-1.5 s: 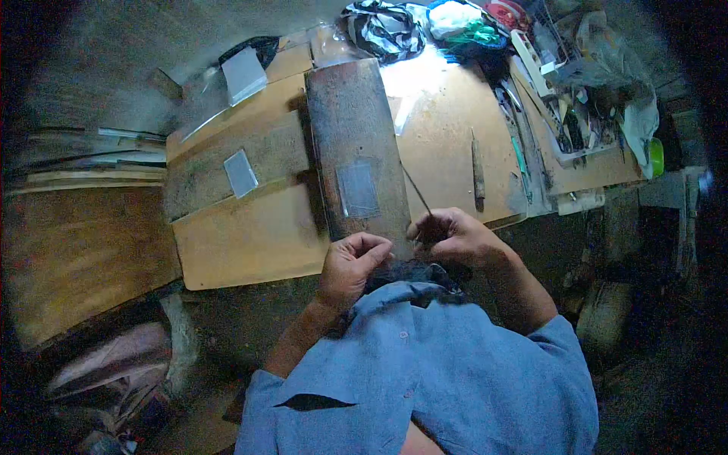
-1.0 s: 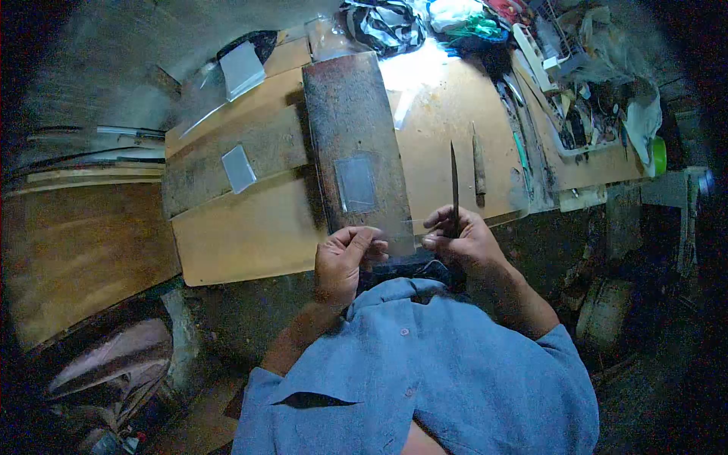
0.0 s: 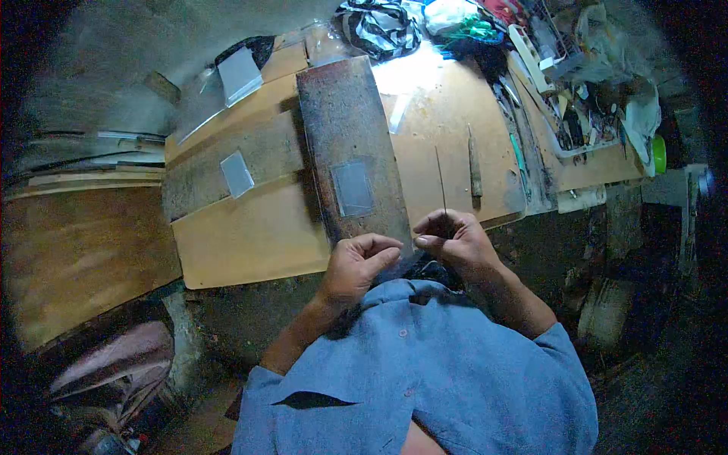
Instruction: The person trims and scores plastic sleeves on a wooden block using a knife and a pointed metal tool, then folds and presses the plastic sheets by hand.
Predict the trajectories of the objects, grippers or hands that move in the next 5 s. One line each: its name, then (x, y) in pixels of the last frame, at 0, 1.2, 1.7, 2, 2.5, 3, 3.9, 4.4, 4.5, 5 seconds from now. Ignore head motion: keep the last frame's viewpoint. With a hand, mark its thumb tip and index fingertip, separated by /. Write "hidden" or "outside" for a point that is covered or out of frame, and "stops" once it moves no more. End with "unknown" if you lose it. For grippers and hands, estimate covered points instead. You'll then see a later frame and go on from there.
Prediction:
long dark-bladed knife: (445, 207) (438, 251) (411, 246) (435, 207) (437, 201) (439, 200) (420, 210) (419, 249) (413, 247) (407, 240)
clear plastic sleeve: (403, 256) (372, 234) (382, 257) (387, 278) (385, 253) (391, 258) (382, 245) (358, 242) (364, 239) (369, 258)
left hand: (395, 249)/(399, 248) (354, 228)/(360, 237) (392, 268)/(393, 267) (383, 279)/(383, 282) (367, 240)/(371, 242) (372, 256)/(376, 255) (375, 250)/(378, 259) (345, 238)/(351, 245) (362, 250)/(365, 255) (375, 279)/(375, 281)
right hand: (419, 241)/(419, 232) (438, 264)/(442, 248) (414, 263)/(413, 233) (434, 229)/(431, 202) (406, 235)/(409, 220) (405, 233)/(410, 211) (400, 239)/(396, 213) (420, 266)/(420, 241) (416, 264)/(418, 238) (417, 259)/(412, 232)

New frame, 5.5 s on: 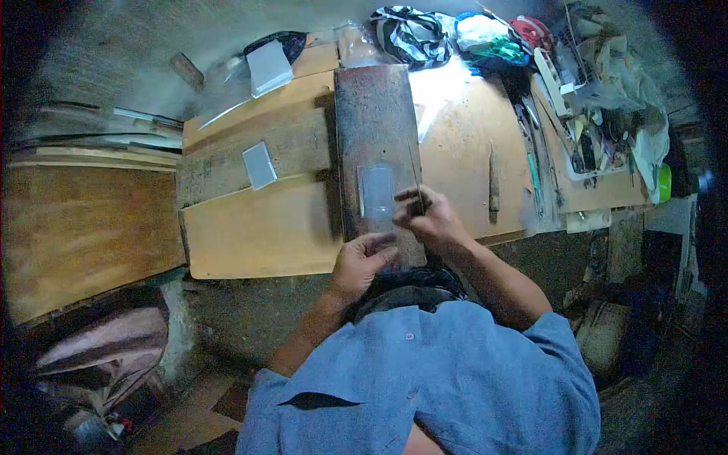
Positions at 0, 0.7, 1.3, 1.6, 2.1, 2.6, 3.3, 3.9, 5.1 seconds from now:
long dark-bladed knife: (420, 193) (469, 149) (477, 111) (473, 95) (473, 90) (474, 89) (485, 195) (476, 232) (460, 240)
clear plastic sleeve: hidden hidden hidden hidden hidden hidden (452, 221) (425, 266) (421, 269)
left hand: (393, 246)/(395, 238) (374, 253)/(361, 237) (365, 260)/(341, 234) (369, 259)/(347, 232) (368, 257)/(345, 231) (365, 264)/(337, 243) (403, 243)/(397, 221) (400, 257)/(405, 259) (402, 271)/(402, 268)
right hand: (396, 221)/(395, 201) (449, 154)/(456, 147) (461, 110)/(471, 112) (455, 95)/(466, 104) (462, 95)/(469, 101) (463, 94)/(467, 98) (476, 232)/(462, 213) (443, 269)/(444, 253) (440, 268)/(441, 255)

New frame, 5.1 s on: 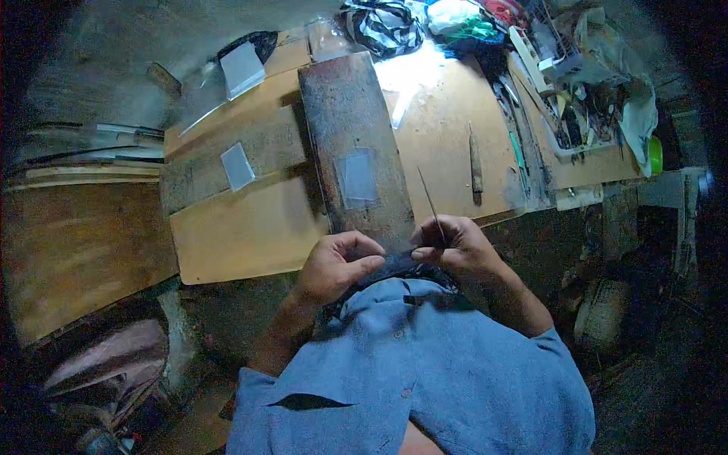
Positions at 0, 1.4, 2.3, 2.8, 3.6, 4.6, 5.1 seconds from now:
long dark-bladed knife: (437, 222) (419, 244) (419, 226) (435, 202) (414, 224) (404, 248) (433, 176)
clear plastic sleeve: (398, 255) (359, 226) (377, 254) (382, 247) (380, 237) (370, 254) (362, 257)
left hand: (378, 258)/(378, 255) (350, 228)/(357, 234) (380, 273)/(381, 274) (368, 242)/(371, 243) (375, 248)/(380, 252) (378, 268)/(380, 265) (364, 278)/(365, 278)
right hand: (417, 252)/(418, 239) (422, 258)/(427, 234) (420, 242)/(421, 211) (401, 233)/(403, 225) (390, 240)/(390, 238) (402, 263)/(406, 219) (431, 188)/(428, 160)

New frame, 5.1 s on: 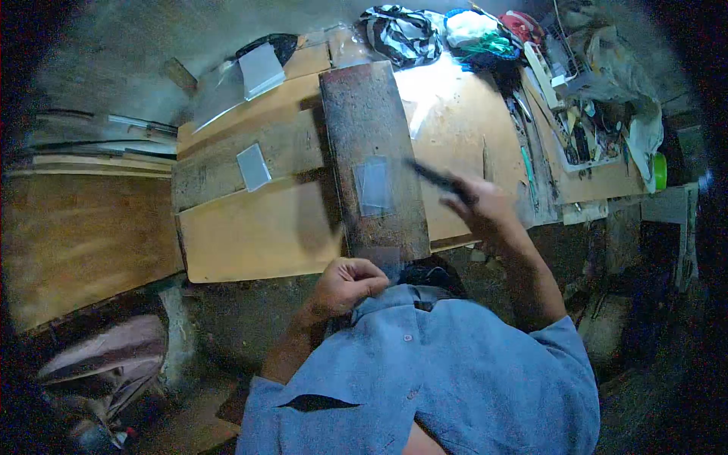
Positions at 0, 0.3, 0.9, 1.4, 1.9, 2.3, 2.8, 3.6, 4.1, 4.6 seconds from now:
long dark-bladed knife: (453, 188) (451, 169) stops
stack of clear plastic sleeves: (373, 187) (373, 187) (373, 187) (373, 187) (374, 185) (394, 185) (416, 185) (415, 197) (394, 218) (397, 209)
clear plastic sleeve: (381, 263) (378, 252) (377, 224) hidden hidden hidden hidden hidden hidden hidden
left hand: (382, 284)/(383, 284) (379, 250)/(380, 253) (384, 226)/(383, 229) (368, 211)/(356, 201) (387, 214)/(356, 181) unknown
right hand: (449, 199)/(448, 171) (444, 174)/(455, 159) (430, 171)/(440, 155) (385, 174)/(389, 165) (410, 175)/(424, 160) (411, 177)/(422, 167) (419, 178)/(424, 172) (422, 192)/(422, 187) (397, 211)/(394, 202) (417, 209)/(419, 204)

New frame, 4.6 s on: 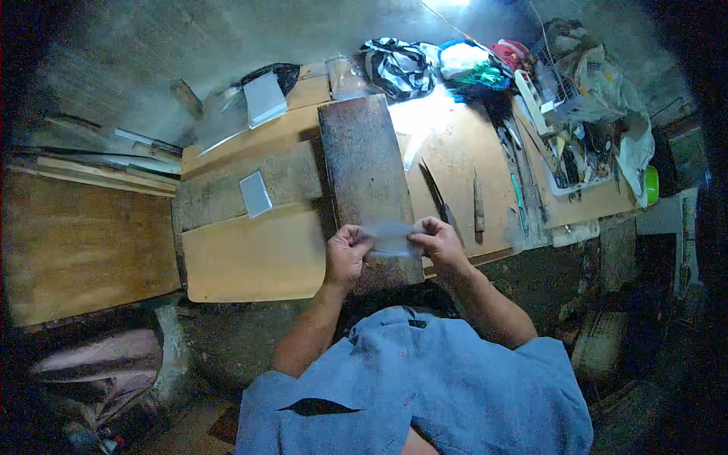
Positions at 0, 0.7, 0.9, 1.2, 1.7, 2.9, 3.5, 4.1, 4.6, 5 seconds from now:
left hand: (370, 235)/(365, 233) (382, 257)/(386, 244) (367, 231)/(356, 215) (360, 244)/(348, 230) (374, 238)/(372, 228) (375, 235)/(383, 224) (370, 234)/(368, 232) (371, 231)/(371, 230) (362, 223)/(374, 225) (363, 230)/(375, 237)
right hand: (409, 238)/(411, 233) (398, 250)/(398, 241) (401, 233)/(401, 226) (403, 224)/(401, 218) (394, 226)/(395, 221) (391, 235)/(390, 230) (393, 250)/(392, 241) (408, 229)/(409, 221) (405, 222)/(405, 216) (406, 219)/(407, 214)

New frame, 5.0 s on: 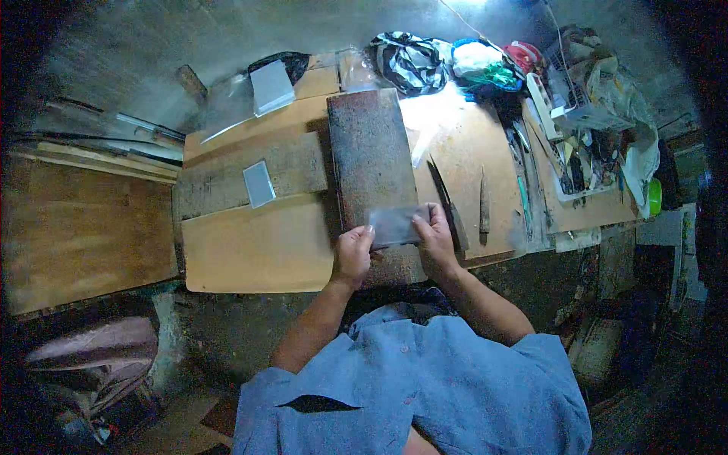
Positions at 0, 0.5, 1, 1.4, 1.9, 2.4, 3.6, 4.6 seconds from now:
stack of clear plastic sleeves: (396, 226) (394, 230) (394, 232) (385, 242) (389, 232) stops
left hand: (369, 225)/(381, 234) (377, 229)/(378, 225) (380, 240)/(380, 226) (382, 241)/(383, 233) (377, 222)/(386, 220) (374, 222)/(380, 220) (369, 226)/(368, 222) (379, 234)/(382, 231)
right hand: (413, 217)/(415, 212) (414, 225)/(412, 218) (410, 227)/(409, 216) (399, 242)/(398, 238) (401, 222)/(398, 218) (401, 220)/(400, 218) (401, 219)/(403, 218) (396, 228)/(393, 220)

